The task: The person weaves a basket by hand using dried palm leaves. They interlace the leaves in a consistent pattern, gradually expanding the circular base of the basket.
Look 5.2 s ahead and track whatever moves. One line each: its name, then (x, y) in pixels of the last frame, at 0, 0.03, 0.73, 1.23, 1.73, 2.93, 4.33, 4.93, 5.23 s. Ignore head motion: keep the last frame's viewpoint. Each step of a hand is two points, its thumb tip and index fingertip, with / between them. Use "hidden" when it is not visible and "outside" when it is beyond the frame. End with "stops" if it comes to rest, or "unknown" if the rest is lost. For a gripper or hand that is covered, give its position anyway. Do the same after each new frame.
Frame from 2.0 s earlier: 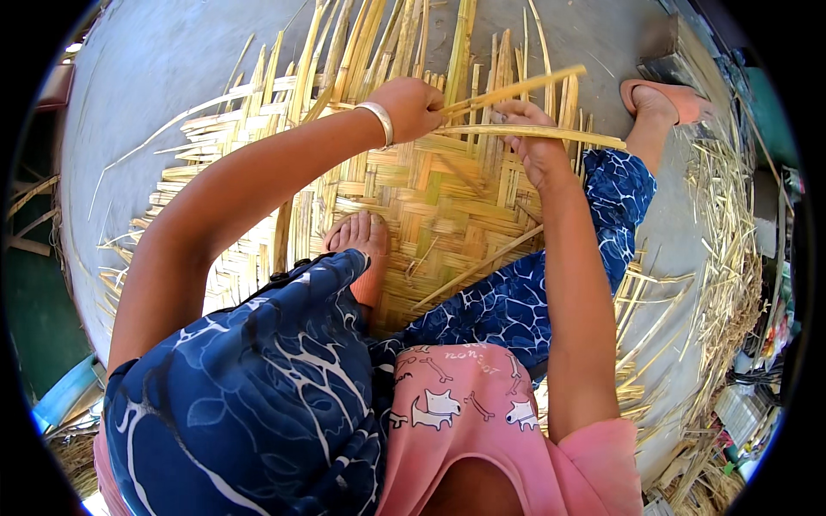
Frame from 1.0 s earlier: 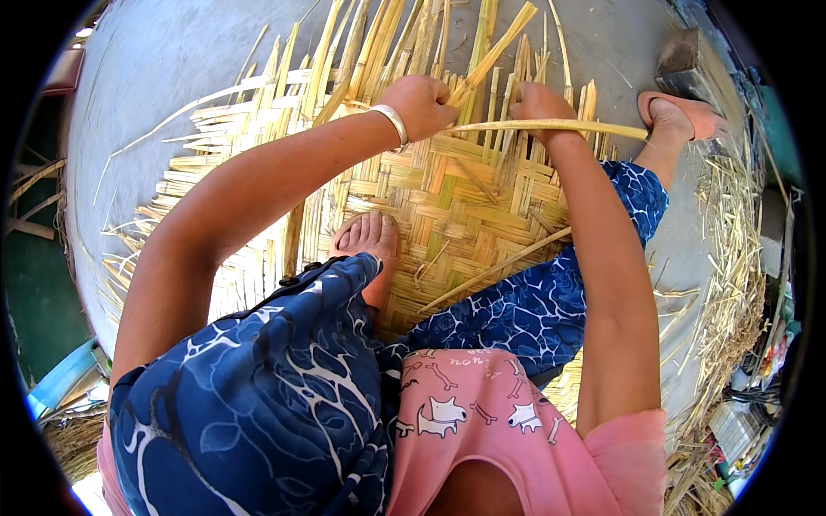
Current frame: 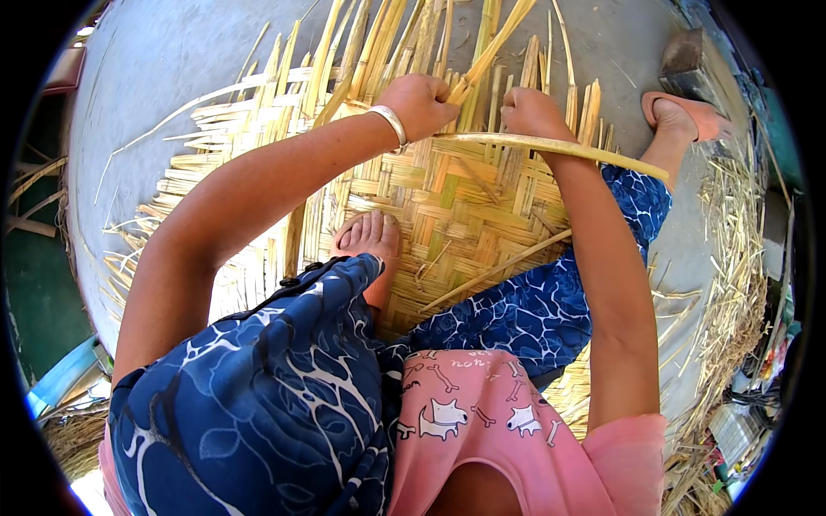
flat yellow palm leaf strip: (490, 52) (491, 52) (475, 55) (521, 77) (545, 155) (552, 115) (540, 102) (551, 138) (554, 150)
long yellow palm leaf strip: (552, 144) (553, 144) (549, 143) (546, 174) (564, 175) (578, 210) stops
left hand: (456, 108)/(432, 108) (456, 107)/(432, 108) (452, 105)/(435, 109) (465, 116)/(450, 114) (459, 126)/(460, 122) (532, 141)/(517, 137) (531, 134)/(515, 133) (530, 146)/(521, 142) (518, 138)/(518, 142)
right hand: (512, 110)/(511, 108) (513, 110)/(512, 108) (486, 99)/(489, 94) (498, 101)/(496, 90) (529, 143)/(527, 138) (581, 127)/(580, 134) (574, 126)/(570, 118) (589, 124)/(583, 118) (583, 135)/(585, 147)

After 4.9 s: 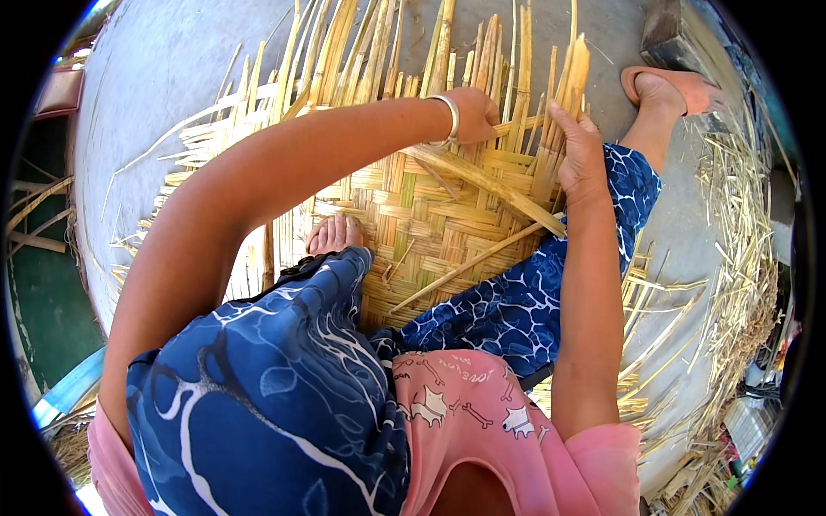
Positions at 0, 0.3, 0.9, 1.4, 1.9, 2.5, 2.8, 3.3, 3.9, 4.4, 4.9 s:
long yellow palm leaf strip: (493, 186) (493, 186) (484, 149) (454, 114) (454, 99) (426, 24) outside hidden hidden hidden hidden
wide pale palm leaf strip: (286, 126) (286, 126) (286, 126) (286, 126) (431, 52) (389, 24) (396, 25) outside outside outside outside
left hand: (493, 136)/(486, 133) (483, 129)/(485, 133) (481, 116)/(488, 115) (275, 85)/(319, 71) (361, 87)/(354, 71) (337, 96)/(336, 84) (336, 88)/(340, 76) (338, 71)/(338, 72) (342, 67)/(333, 72) (342, 78)/(350, 71) (340, 65)/(337, 74)
right hand: (552, 104)/(548, 99) (550, 117)/(557, 131) (559, 157)/(574, 169) (478, 169)/(476, 159) (459, 93)/(444, 93) (393, 64)/(391, 66) (375, 59)/(383, 60) (403, 60)/(409, 61) (388, 52)/(406, 47) (381, 54)/(386, 53) (365, 23)/(358, 30)

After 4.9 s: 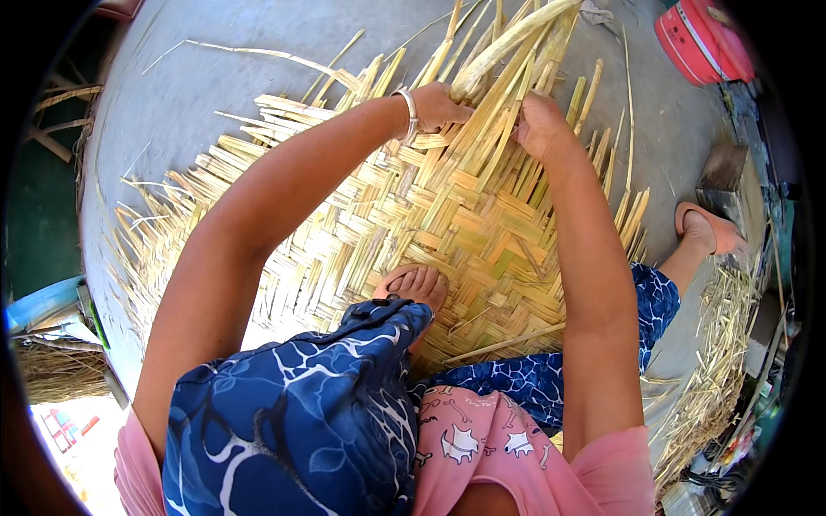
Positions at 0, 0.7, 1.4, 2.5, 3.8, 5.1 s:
long yellow palm leaf strip: hidden (586, 229) (587, 221) (593, 209) (574, 194) (605, 180)
wide pale palm leaf strip: (506, 43) (516, 50) (555, 149) (515, 260) stops
left hand: (475, 115)/(463, 119) (460, 135)/(458, 135) (450, 177)/(453, 114) (522, 198)/(512, 175) (521, 180)/(507, 175) (581, 212)/(565, 207)
right hand: (514, 86)/(501, 87) (530, 187)/(525, 190) (567, 203)/(556, 204) (605, 200)/(585, 198) (585, 190)/(583, 179) (623, 204)/(619, 205)

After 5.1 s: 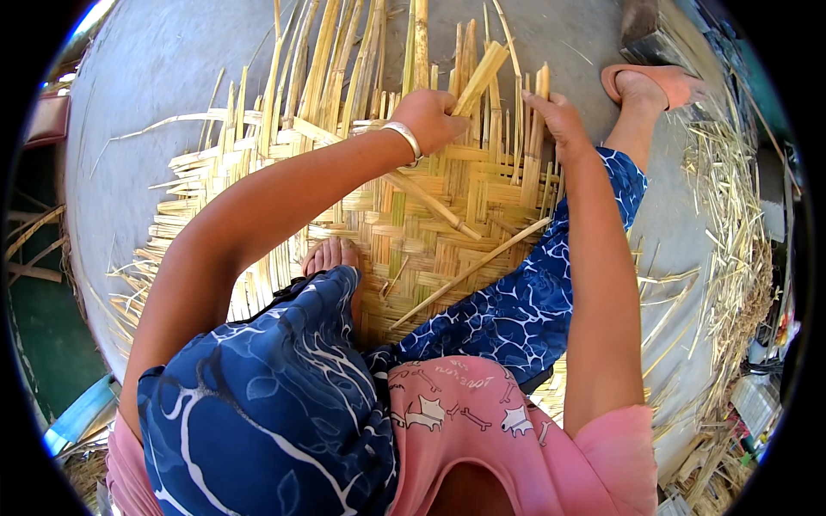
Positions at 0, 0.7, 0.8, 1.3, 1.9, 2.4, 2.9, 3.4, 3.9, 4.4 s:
long yellow palm leaf strip: (480, 77) (462, 68) (463, 69) (462, 70) hidden hidden hidden hidden hidden hidden
wide pale palm leaf strip: (416, 191) (416, 191) (416, 191) (416, 191) (416, 191) (416, 191) (345, 149) (343, 116) (342, 120) hidden
bunch of palm leaf ends: (537, 110) (512, 86) (509, 83) (520, 82) (522, 85) (548, 93) (505, 96) stops
left hand: (467, 121)/(448, 125) (462, 114)/(444, 126) (463, 113)/(445, 126) (460, 114)/(451, 122) (444, 141)/(456, 127) (455, 133)/(461, 127) (233, 115)/(235, 102) (225, 118)/(216, 125) (240, 117)/(241, 110) (338, 100)/(331, 99)
right hand: (525, 95)/(528, 100) (487, 94)/(485, 96) (482, 96)/(479, 99) (496, 96)/(499, 96) (511, 117)/(516, 121) (552, 113)/(567, 100) (382, 190)/(394, 166) (400, 119)/(412, 125) (405, 125)/(413, 126) (406, 81)/(391, 60)

